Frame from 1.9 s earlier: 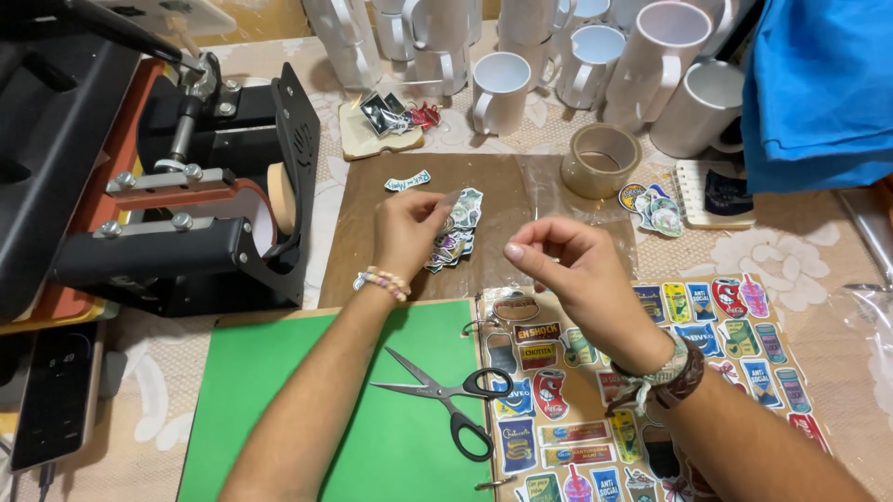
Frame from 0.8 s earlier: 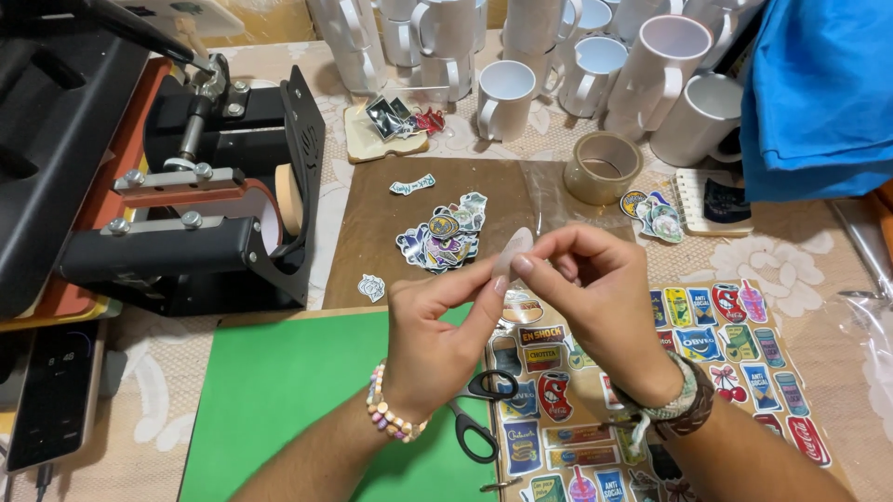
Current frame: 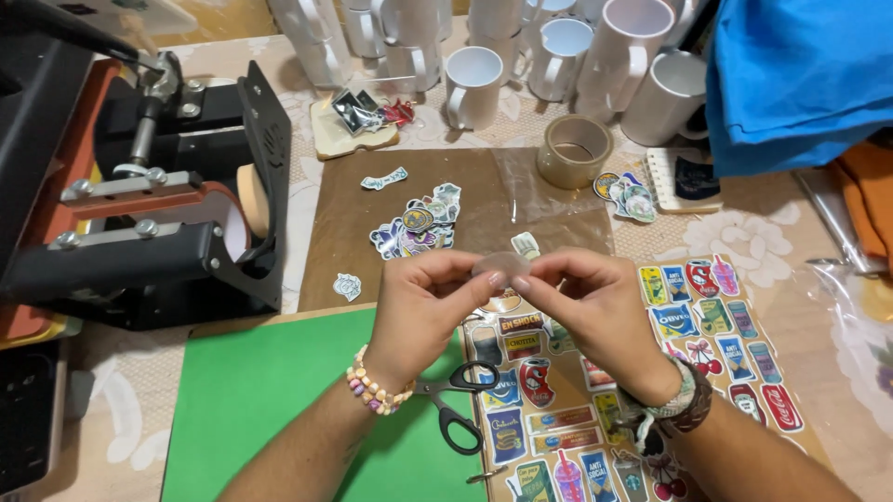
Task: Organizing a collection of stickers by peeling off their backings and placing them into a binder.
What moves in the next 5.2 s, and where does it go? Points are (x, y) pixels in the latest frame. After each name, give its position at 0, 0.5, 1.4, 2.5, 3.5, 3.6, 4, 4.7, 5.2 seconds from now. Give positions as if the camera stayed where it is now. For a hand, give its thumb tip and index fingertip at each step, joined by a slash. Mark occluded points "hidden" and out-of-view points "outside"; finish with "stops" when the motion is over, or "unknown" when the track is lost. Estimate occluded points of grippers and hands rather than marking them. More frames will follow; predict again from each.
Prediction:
black-handled scissors: (434, 390) (434, 390) (416, 395) (410, 366) (445, 444) (480, 444) (539, 418) (533, 421) (539, 409)
pale green and white sticker: (500, 268) (629, 203) stops
left hand: (500, 282)/(501, 269) (512, 299)/(517, 289) (177, 338)/(187, 322) (106, 309)/(134, 299) (266, 344)/(268, 340) (343, 338)/(343, 333) (457, 340)/(449, 337) (463, 358)/(464, 354) (473, 356)/(471, 351)
right hand: (516, 284)/(521, 281) (646, 207)/(648, 216) (464, 425)/(439, 393) (464, 400)/(444, 335) (478, 501)/(473, 417) (496, 500)/(490, 415) (522, 480)/(522, 413) (552, 490)/(539, 439) (524, 481)/(534, 425)

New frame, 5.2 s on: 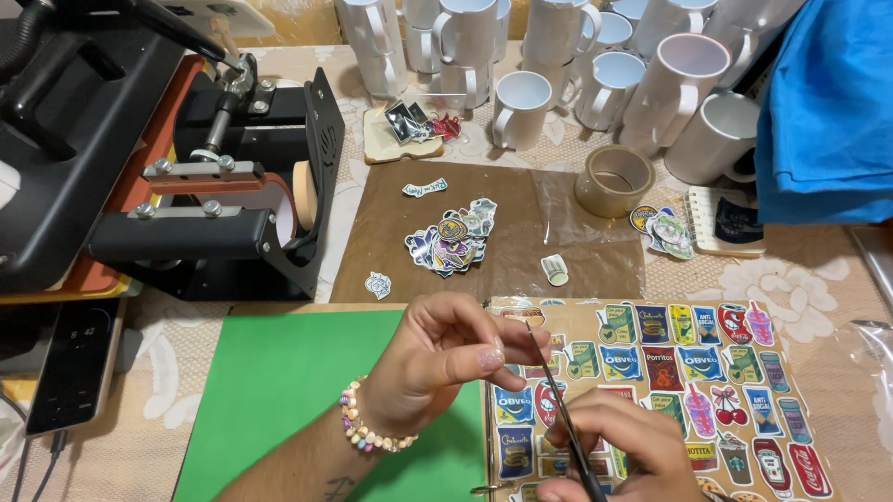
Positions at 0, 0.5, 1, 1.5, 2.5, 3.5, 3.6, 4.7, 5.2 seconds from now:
black-handled scissors: (562, 411) (565, 405) (581, 388) (566, 382) (436, 391) (427, 383) stops
round yellow and blue sticker: (452, 231) (452, 231) (452, 231) (452, 231) hidden hidden hidden (467, 215) (458, 219)
left hand: (499, 360)/(497, 356) (503, 361)/(496, 353) (480, 350)/(480, 347) (489, 345)/(473, 262) (450, 245)/(362, 139) (411, 222)/(303, 95) (412, 214)/(293, 93) (472, 219)/(388, 104) (481, 227)/(362, 91)
right hand: (532, 492)/(548, 440) (536, 489)/(554, 438) (554, 435)/(585, 398) (598, 396)/(591, 371) (448, 455)/(451, 406) (465, 237)/(464, 241) (469, 235)/(465, 237) (487, 241)/(483, 215) (491, 244)/(485, 222)

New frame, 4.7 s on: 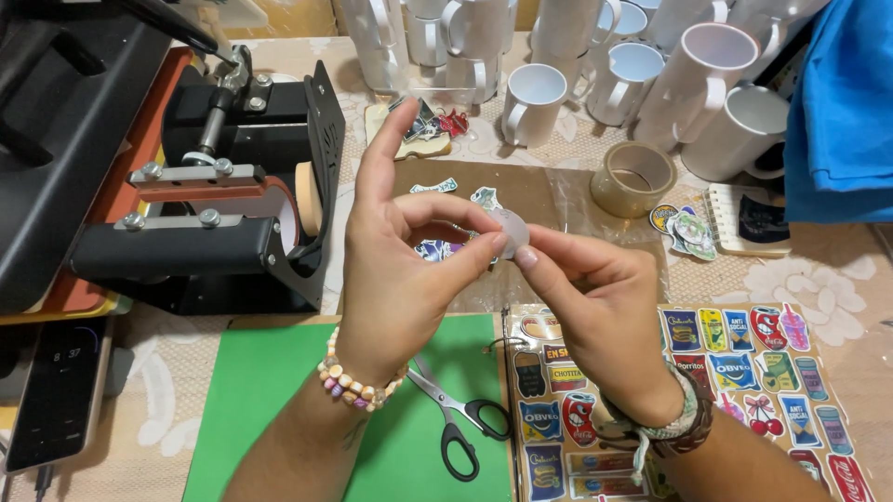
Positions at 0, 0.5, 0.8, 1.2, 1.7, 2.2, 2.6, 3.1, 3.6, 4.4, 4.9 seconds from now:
black-handled scissors: (446, 402) (446, 402) (446, 402) (446, 402) (446, 402) (435, 399) (531, 378) (595, 402) (600, 400) (612, 360) (584, 359)
round yellow and blue sticker: (508, 233) (506, 241) (522, 246) (760, 172) (687, 228) (682, 248) stops
left hand: (509, 235)/(411, 104) (523, 245)/(384, 90) (517, 242)/(371, 91) (478, 214)/(470, 202) (490, 241)/(482, 231) (492, 249)/(490, 237) (472, 261)/(468, 251) (516, 301)/(520, 290) (520, 307)/(518, 296) (498, 267)/(498, 215) (501, 289)/(477, 162)
right hand: (521, 256)/(514, 226) (526, 260)/(517, 235) (519, 266)/(519, 246) (764, 175)/(799, 173) (683, 253)/(675, 235) (468, 426)/(445, 403) (529, 396)/(515, 311) (542, 463)/(568, 403) (547, 452)/(575, 399) (571, 386)/(598, 362) (592, 365)/(600, 347)

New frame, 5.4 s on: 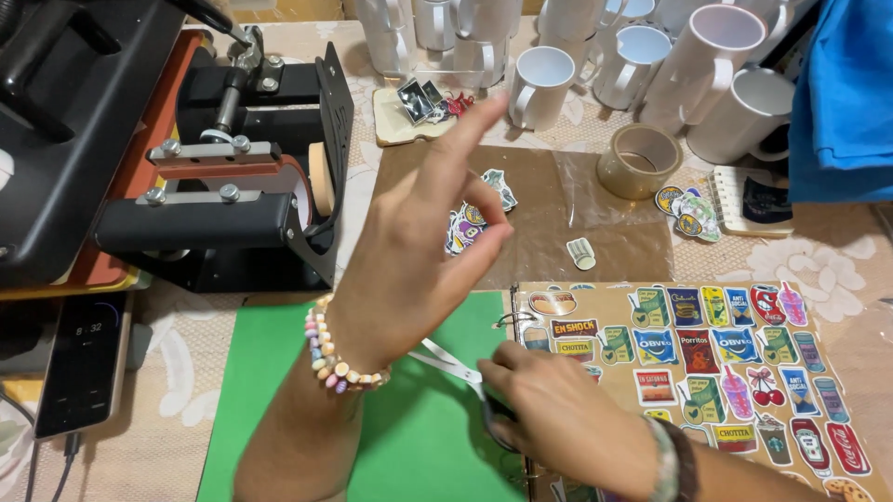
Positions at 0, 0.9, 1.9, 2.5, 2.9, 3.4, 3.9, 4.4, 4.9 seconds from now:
black-handled scissors: (473, 376) (452, 374) stops
round yellow and blue sticker: hidden hidden (534, 211) (546, 221) (655, 210) (677, 224) stops
left hand: (504, 227)/(496, 105) (475, 215)/(438, 80) (527, 228)/(502, 98) (529, 223)/(459, 73) (507, 190)/(506, 186) (523, 216)/(528, 206) (543, 231)/(547, 222) (513, 196)/(512, 192) (559, 239)/(554, 235)
right hand: (496, 428)/(495, 392) (505, 227)/(503, 229) (552, 232)/(540, 200) (560, 235)/(542, 214) (629, 238)/(646, 212) (503, 349)/(502, 322) (569, 223)/(567, 224) (605, 240)/(609, 237) (598, 247)/(597, 235)

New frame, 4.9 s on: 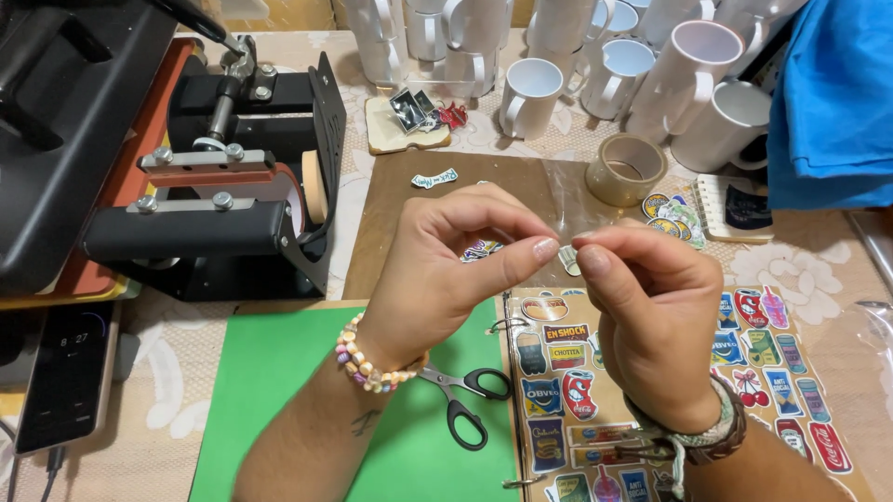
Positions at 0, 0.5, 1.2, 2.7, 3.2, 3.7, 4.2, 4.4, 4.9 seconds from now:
black-handled scissors: (445, 381) (444, 383) (444, 392) (569, 333) (578, 329) (566, 320) (561, 319) (558, 320) (458, 404)
left hand: (551, 248)/(546, 244) (514, 218)/(512, 215) (512, 227)/(511, 222) (537, 240)/(545, 233) (536, 240)/(537, 233) (510, 237)/(493, 146) (492, 236)/(493, 144) (495, 237)/(511, 150) (484, 229)/(485, 130)
right hand: (589, 255)/(588, 243) (491, 412)/(458, 373) (483, 407)/(455, 376) (518, 370)/(548, 350) (525, 355)/(558, 343) (550, 340)/(575, 330) (550, 337)/(566, 329) (541, 340)/(568, 333) (487, 446)/(476, 403)

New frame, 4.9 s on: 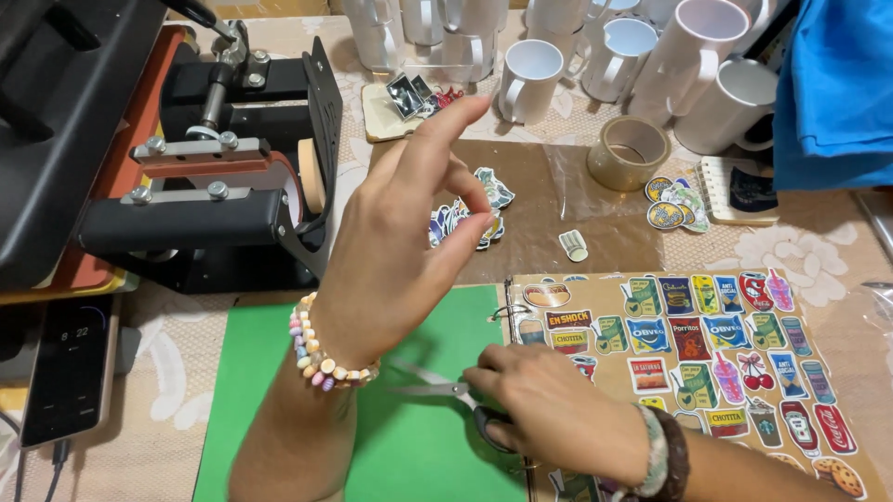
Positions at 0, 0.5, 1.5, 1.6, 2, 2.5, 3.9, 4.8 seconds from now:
dark portrait sticker with caption: hidden hidden (501, 182) (504, 183) (521, 188) (525, 199) (308, 203) (308, 203)
left hand: (485, 212)/(484, 108) (457, 185)/(424, 85) (477, 206)/(442, 89) (490, 210)/(460, 98) (513, 212)/(480, 97) (509, 198)/(383, 40) (388, 156)/(266, 30) (386, 147)/(272, 30)
right hand: (490, 432)/(479, 390) (511, 213)/(501, 213) (510, 182)/(493, 172) (526, 182)/(507, 163) (554, 193)/(527, 166) (517, 253)/(514, 247) (461, 188)/(467, 186) (457, 178)/(458, 177)

